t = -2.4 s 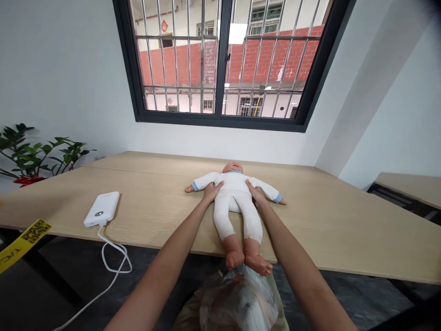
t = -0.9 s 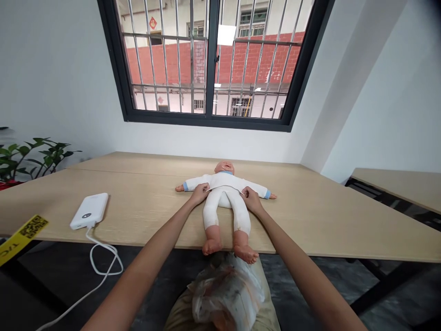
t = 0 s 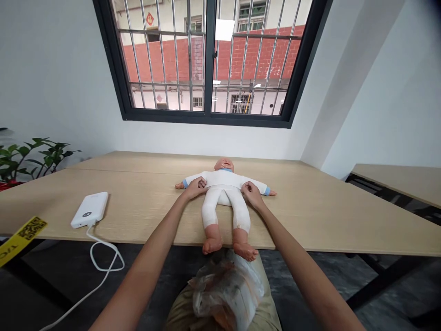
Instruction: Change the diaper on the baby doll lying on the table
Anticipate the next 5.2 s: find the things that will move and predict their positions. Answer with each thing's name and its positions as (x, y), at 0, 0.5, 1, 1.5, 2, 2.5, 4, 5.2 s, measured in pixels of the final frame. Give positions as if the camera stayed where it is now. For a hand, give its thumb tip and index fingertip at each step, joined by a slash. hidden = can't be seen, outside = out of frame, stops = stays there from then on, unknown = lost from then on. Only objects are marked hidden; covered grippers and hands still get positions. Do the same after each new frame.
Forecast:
left hand: (209, 190)/(205, 186) (208, 191)/(207, 187) (207, 190)/(207, 186) (205, 190)/(207, 185) (206, 188)/(206, 187) (207, 184)/(206, 185) (207, 185)/(206, 185) (239, 329)/(235, 294)
right hand: (244, 188)/(243, 189) (241, 192)/(241, 186) (244, 193)/(243, 187) (245, 192)/(244, 188) (244, 190)/(243, 189) (245, 187)/(244, 191) (246, 192)/(243, 188) (246, 285)/(242, 270)

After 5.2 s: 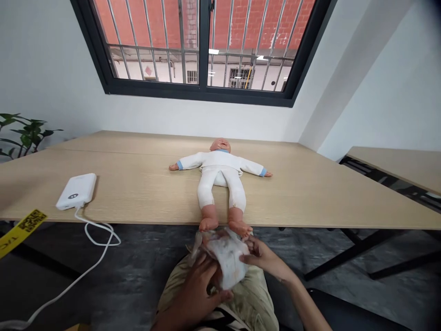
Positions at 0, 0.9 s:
white diaper: (223, 257) (248, 276)
left hand: (232, 296)/(229, 266) (227, 295)/(236, 276)
right hand: (240, 259)/(236, 245) (287, 300)/(277, 296)

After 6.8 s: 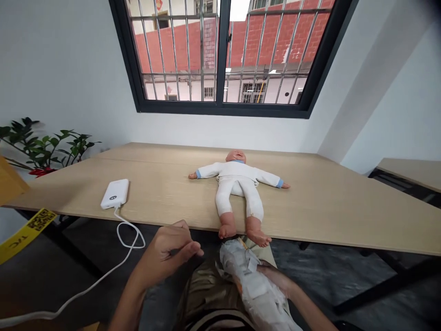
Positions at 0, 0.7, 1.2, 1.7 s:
left hand: (199, 241)/(205, 256) (209, 235)/(210, 227) (209, 232)/(207, 226) (223, 253)/(226, 257)
right hand: (252, 267)/(247, 266) (253, 266)/(248, 267) (252, 265)/(247, 267) (281, 276)/(277, 276)

